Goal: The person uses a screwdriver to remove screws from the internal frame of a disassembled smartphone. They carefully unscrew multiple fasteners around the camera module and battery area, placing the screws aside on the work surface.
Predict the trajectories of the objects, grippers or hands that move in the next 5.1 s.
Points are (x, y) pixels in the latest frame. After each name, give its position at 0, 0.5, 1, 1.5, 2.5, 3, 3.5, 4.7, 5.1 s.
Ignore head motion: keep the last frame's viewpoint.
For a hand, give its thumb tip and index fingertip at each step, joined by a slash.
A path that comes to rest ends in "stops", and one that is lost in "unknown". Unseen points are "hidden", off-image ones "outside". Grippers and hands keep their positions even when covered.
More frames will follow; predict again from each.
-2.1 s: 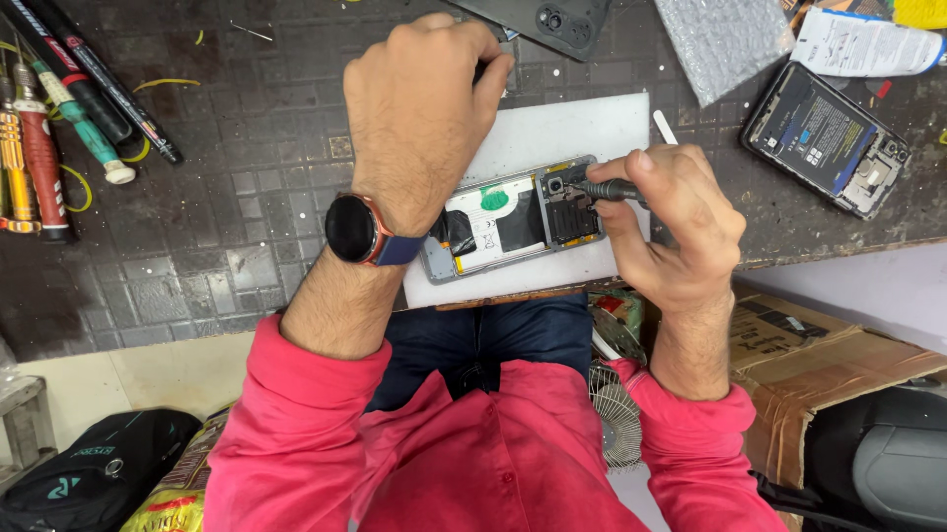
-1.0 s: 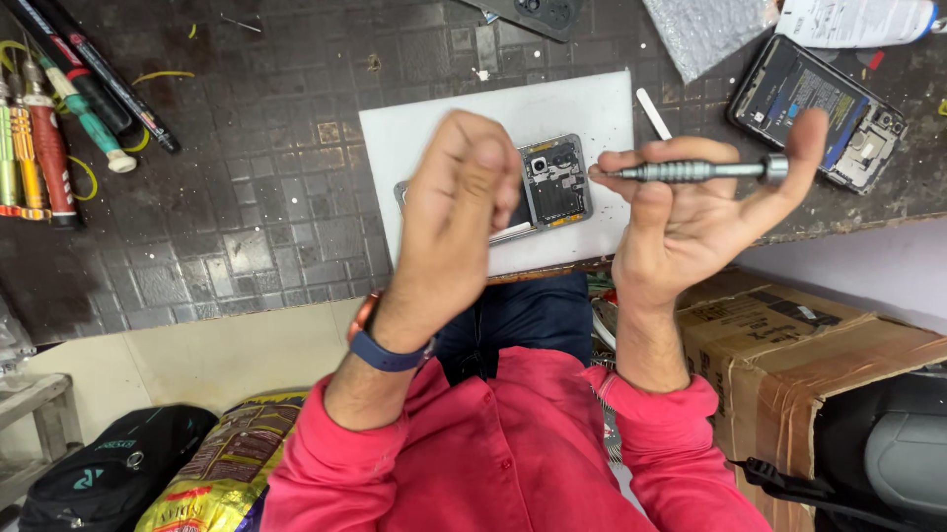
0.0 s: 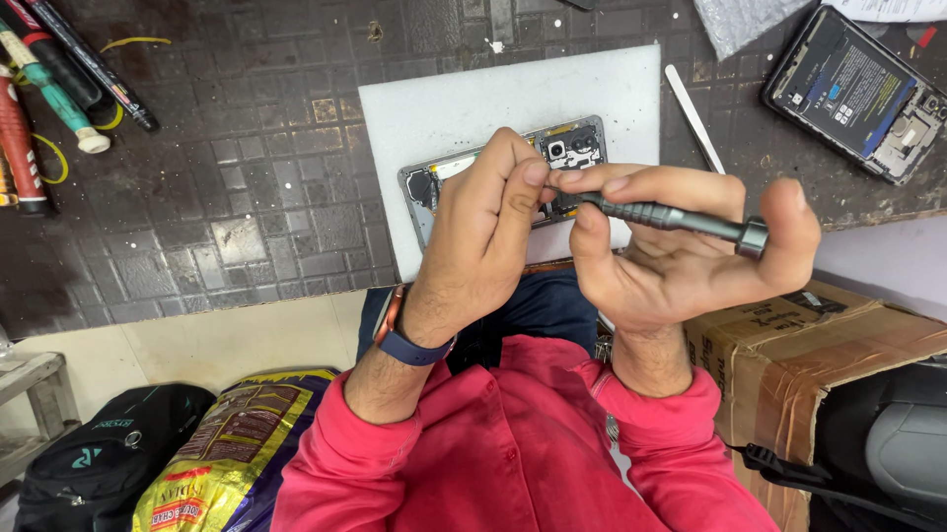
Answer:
gray metal precision screwdriver: (666, 217) (710, 175) (626, 159) (610, 162) (589, 179) (581, 175) (582, 188) outside outside
left hand: (537, 161)/(539, 186) (496, 160)/(533, 137) (469, 162)/(490, 159) (468, 158)/(491, 159) (472, 159)/(495, 160) (471, 156)/(496, 150) (473, 160)/(497, 154) (475, 168)/(502, 169) (482, 165)/(500, 161)
right hand: (584, 200)/(789, 206) (617, 174)/(836, 178) (566, 171)/(697, 132) (554, 180)/(664, 140) (559, 192)/(605, 144) (563, 189)/(614, 156) (554, 193)/(611, 165) outside outside

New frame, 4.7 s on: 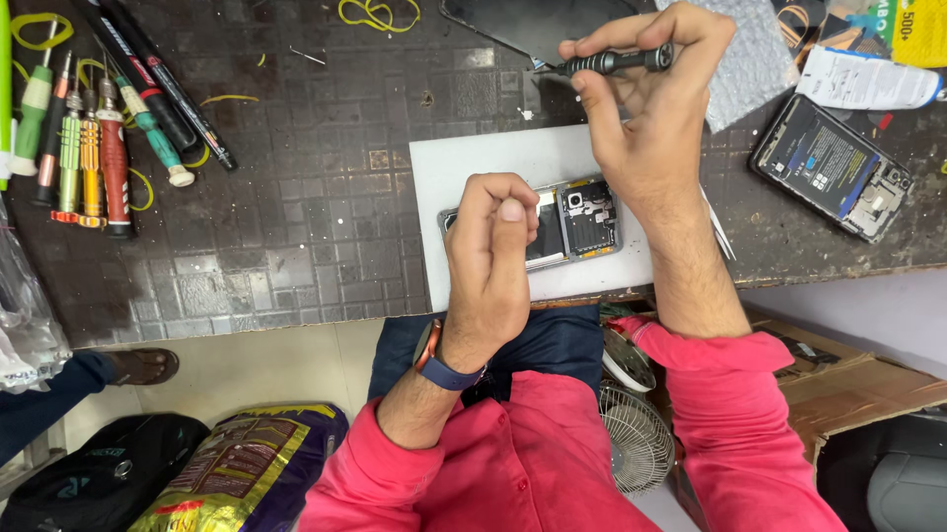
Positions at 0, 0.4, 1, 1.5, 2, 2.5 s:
gray metal precision screwdriver: (610, 62) (643, 46) (701, 186) (687, 207) (684, 210) (682, 228)
right hand: (585, 64)/(647, 40) (604, 48)/outside (663, 184)/(753, 135) (640, 212)/(744, 159) (635, 218)/(742, 164) (635, 231)/(743, 197)

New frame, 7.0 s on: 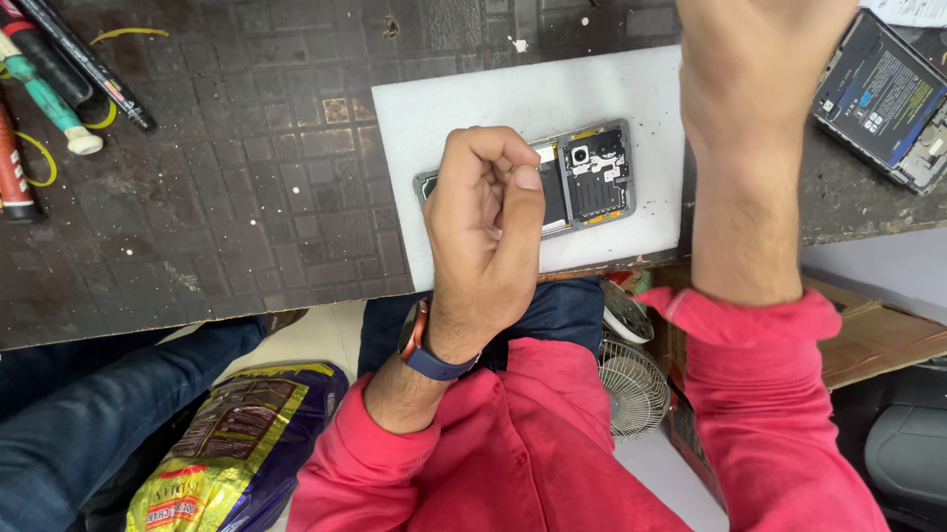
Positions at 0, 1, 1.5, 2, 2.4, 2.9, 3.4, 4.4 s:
gray metal precision screwdriver: hidden (671, 74) (666, 78) (671, 78) (673, 82) (663, 124) (620, 153) (641, 136)

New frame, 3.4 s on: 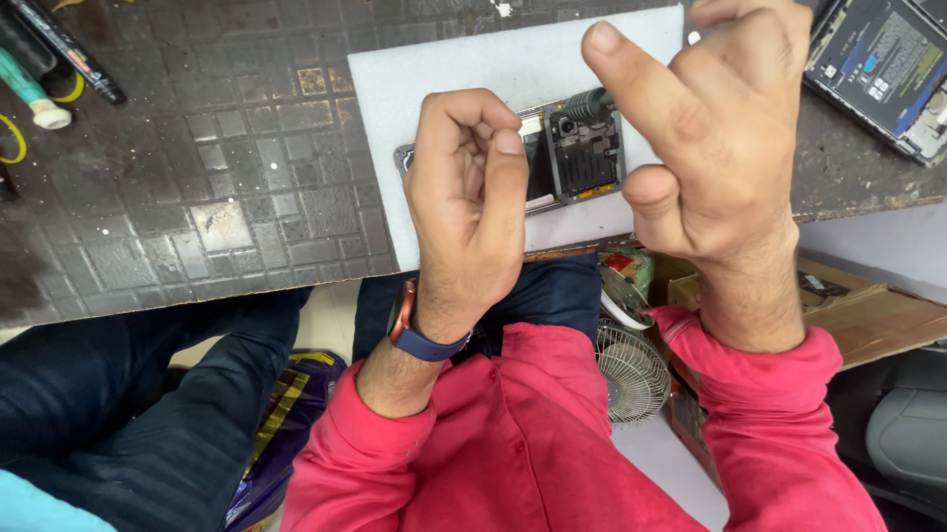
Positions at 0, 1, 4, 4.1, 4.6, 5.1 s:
gray metal precision screwdriver: (595, 103) (625, 95) (621, 102) (622, 99) (666, 48) (715, 250)
right hand: (623, 178)/(599, 36) (594, 120)/(645, 18) (580, 105)/(648, 57) (582, 100)/(654, 47) (617, 75)/outside (627, 240)/(925, 216)

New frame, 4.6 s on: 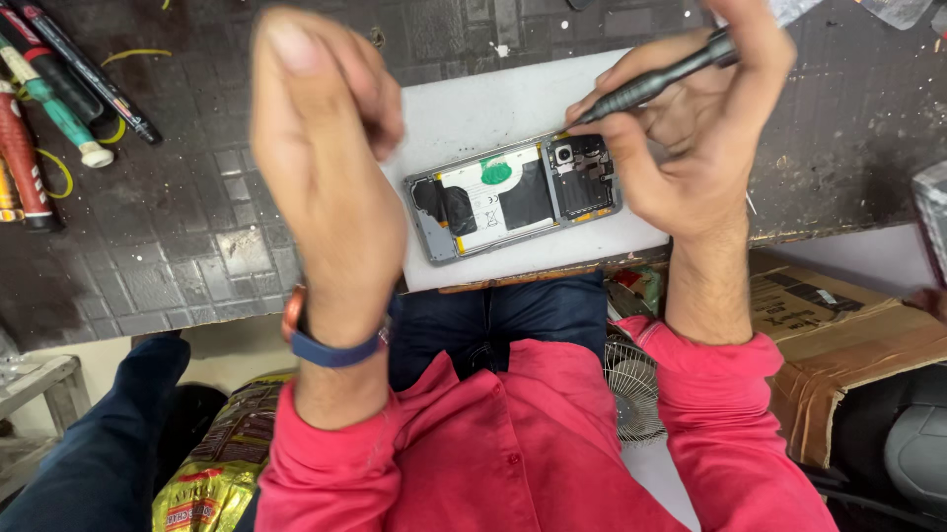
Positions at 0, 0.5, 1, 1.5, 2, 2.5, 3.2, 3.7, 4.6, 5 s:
gray metal precision screwdriver: (651, 84) (699, 271) (704, 310) (708, 288) (748, 210) (728, 172) (702, 129) (671, 126) (659, 132) (666, 124)
left hand: (297, 54)/(366, 111) (506, 232)/(531, 265) (536, 241)/(544, 263) (516, 258)/(546, 258) (353, 175)/(381, 180) (375, 179)/(384, 184) (366, 181)/(384, 192) (367, 179)/(384, 187) (519, 247)/(458, 159) (517, 245)/(456, 157)
right hand: (607, 109)/outside (618, 263)/(889, 239) (605, 284)/(879, 324) (636, 288)/(909, 293) (687, 209)/(880, 226) (671, 164)/(849, 183) (654, 123)/(804, 127) (646, 148)/(742, 95) (676, 191)/(715, 84) (661, 144)/(728, 66)

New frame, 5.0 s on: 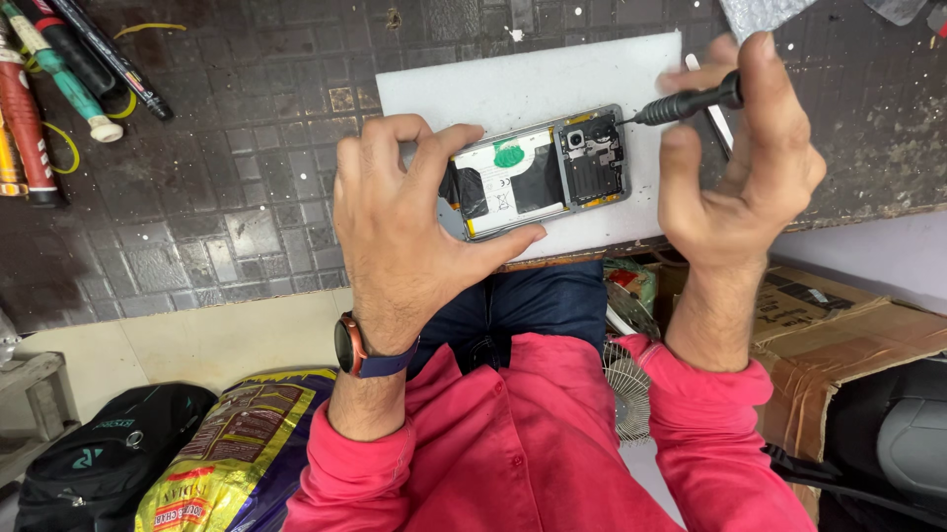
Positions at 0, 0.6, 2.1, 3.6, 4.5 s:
gray metal precision screwdriver: (684, 105) (679, 123) (701, 100) (712, 272) (689, 242)
left hand: (527, 228)/(470, 136) (531, 227)/(467, 134) outside (559, 237)/(567, 264) (476, 230)/(509, 223)
right hand: (678, 125)/(750, 45) (626, 132)/(733, 89) (659, 113)/(792, 48) (617, 260)/(861, 263) (607, 246)/(852, 219)

